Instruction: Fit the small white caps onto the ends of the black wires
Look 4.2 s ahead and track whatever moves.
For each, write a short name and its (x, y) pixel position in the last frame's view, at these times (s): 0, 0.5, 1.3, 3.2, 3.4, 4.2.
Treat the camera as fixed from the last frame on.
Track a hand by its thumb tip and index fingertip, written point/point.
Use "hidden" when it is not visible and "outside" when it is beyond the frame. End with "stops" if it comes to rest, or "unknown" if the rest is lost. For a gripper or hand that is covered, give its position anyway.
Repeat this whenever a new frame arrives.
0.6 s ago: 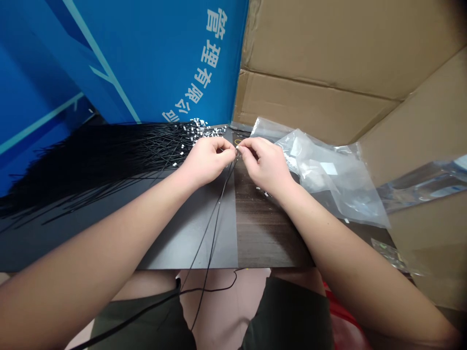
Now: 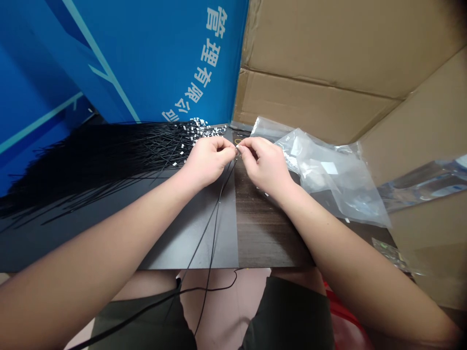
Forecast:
thin black wire: (214, 238) (213, 237) (198, 238) (189, 230) hidden hidden
small white cap: (238, 148) (237, 145) (238, 147) (233, 153) (188, 103) hidden
left hand: (237, 152)/(233, 160) (239, 151)/(233, 159) (239, 153)/(233, 159) (230, 150)/(229, 159) (188, 110)/(185, 119) (237, 170)/(230, 170)
right hand: (242, 149)/(238, 154) (243, 148)/(238, 153) (243, 148)/(240, 153) (255, 133)/(252, 136) (272, 125)/(266, 125) (258, 146)/(258, 155)

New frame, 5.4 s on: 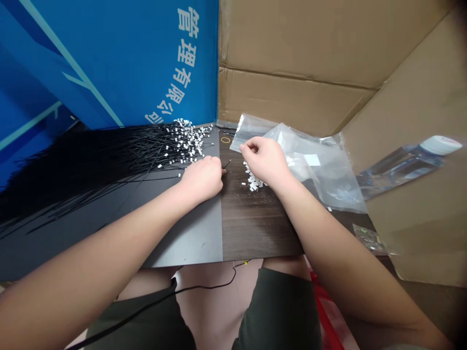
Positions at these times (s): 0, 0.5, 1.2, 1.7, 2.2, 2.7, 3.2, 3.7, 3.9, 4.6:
thin black wire: hidden hidden (156, 236) (143, 229) (166, 224) (249, 222) (230, 231) (248, 233) (250, 237) (225, 232)
left hand: (222, 171)/(216, 171) (223, 170)/(217, 172) (231, 165)/(227, 171) (234, 151)/(235, 160) (239, 153)/(240, 162) (257, 176)/(260, 193) (235, 166)/(232, 169) (247, 183)/(242, 186) (246, 182)/(241, 185) (227, 145)/(223, 152)
right hand: (242, 148)/(242, 156) (231, 159)/(234, 159) (224, 146)/(237, 146) (230, 139)/(226, 139) (235, 133)/(234, 138) (231, 139)/(239, 143) (238, 138)/(241, 143) (232, 140)/(237, 144) (232, 139)/(238, 144) (224, 148)/(225, 151)

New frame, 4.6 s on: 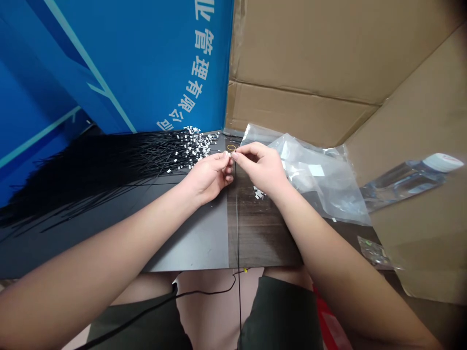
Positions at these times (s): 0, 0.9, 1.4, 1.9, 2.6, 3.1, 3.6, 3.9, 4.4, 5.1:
thin black wire: (238, 238) (243, 240) (248, 239) (248, 238) (251, 243) (264, 240) (274, 236) (278, 236) (274, 237) (272, 237)
right hand: (233, 156)/(234, 159) (237, 155)/(232, 158) (238, 156)/(235, 160) (235, 158)/(236, 161) (225, 163)/(228, 168) (225, 164)/(228, 170) (227, 165)/(230, 172) (229, 165)/(231, 172) stops

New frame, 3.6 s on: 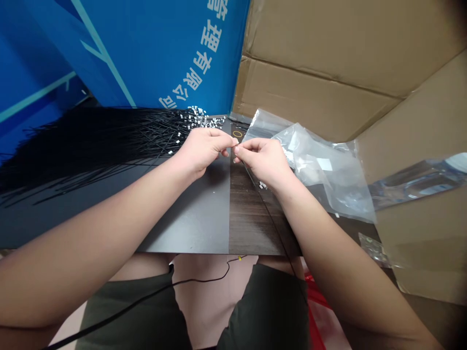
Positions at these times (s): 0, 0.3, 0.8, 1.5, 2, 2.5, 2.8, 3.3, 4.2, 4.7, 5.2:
thin black wire: (276, 226) (280, 225) (276, 227) (274, 226) (256, 227) (259, 228) (261, 229) (252, 230) (221, 232) (218, 232) (212, 232)
right hand: (233, 149)/(235, 157) (234, 149)/(236, 157) (236, 148)/(237, 156) (237, 146)/(237, 155) (233, 144)/(234, 152) (237, 151)/(237, 153) (237, 151)/(237, 153) (239, 143)/(238, 148) (245, 142)/(243, 145) stops

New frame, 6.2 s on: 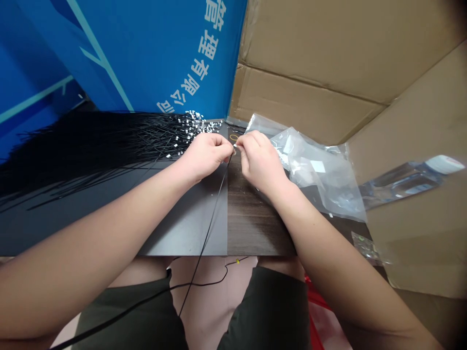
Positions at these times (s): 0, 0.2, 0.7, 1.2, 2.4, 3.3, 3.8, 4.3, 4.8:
thin black wire: (208, 231) (207, 232) (203, 230) (198, 230) (179, 235) (99, 180) hidden hidden hidden
small white cap: (235, 146) (234, 147) (235, 145) (236, 145) (236, 147) (175, 87) hidden hidden hidden
left hand: (231, 153)/(230, 159) (230, 154)/(230, 159) (232, 153)/(230, 158) (234, 154)/(232, 159) (235, 155)/(231, 159) (177, 90)/(173, 93) (241, 172)/(241, 174) (246, 175)/(251, 180) (225, 146)/(230, 145)
right hand: (245, 149)/(234, 151) (243, 149)/(233, 151) (244, 148)/(235, 150) (244, 149)/(236, 150) (244, 151)/(236, 153) (280, 122)/(277, 123) (242, 127)/(242, 125) (233, 127)/(233, 129) outside

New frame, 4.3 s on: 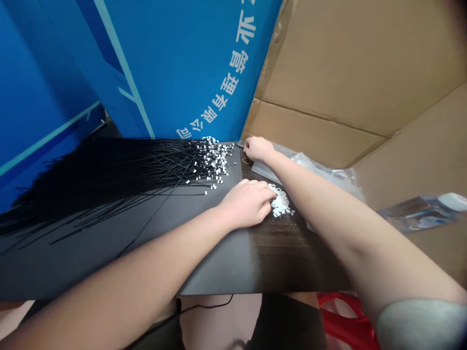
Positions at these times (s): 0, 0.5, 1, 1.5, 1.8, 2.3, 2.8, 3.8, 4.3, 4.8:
thin black wire: hidden (296, 113) (296, 178) (295, 244) (288, 236) (287, 238) (288, 238) (292, 223) hidden hidden
left hand: (268, 203)/(271, 207) (245, 173)/(248, 171) (276, 173)/(273, 185) (279, 184)/(271, 189) (277, 182)/(266, 190) (275, 186)/(265, 190) (277, 186)/(266, 191) (282, 186)/(270, 185) (244, 146)/(238, 153) (237, 154)/(235, 159)
right hand: (246, 150)/(245, 152) (373, 34)/(371, 48) (289, 155)/(286, 159) (277, 172)/(273, 176) (270, 173)/(272, 174) (270, 173)/(271, 175) (274, 173)/(271, 174) (273, 171)/(272, 175) (278, 168)/(274, 180) (304, 138)/(311, 134)

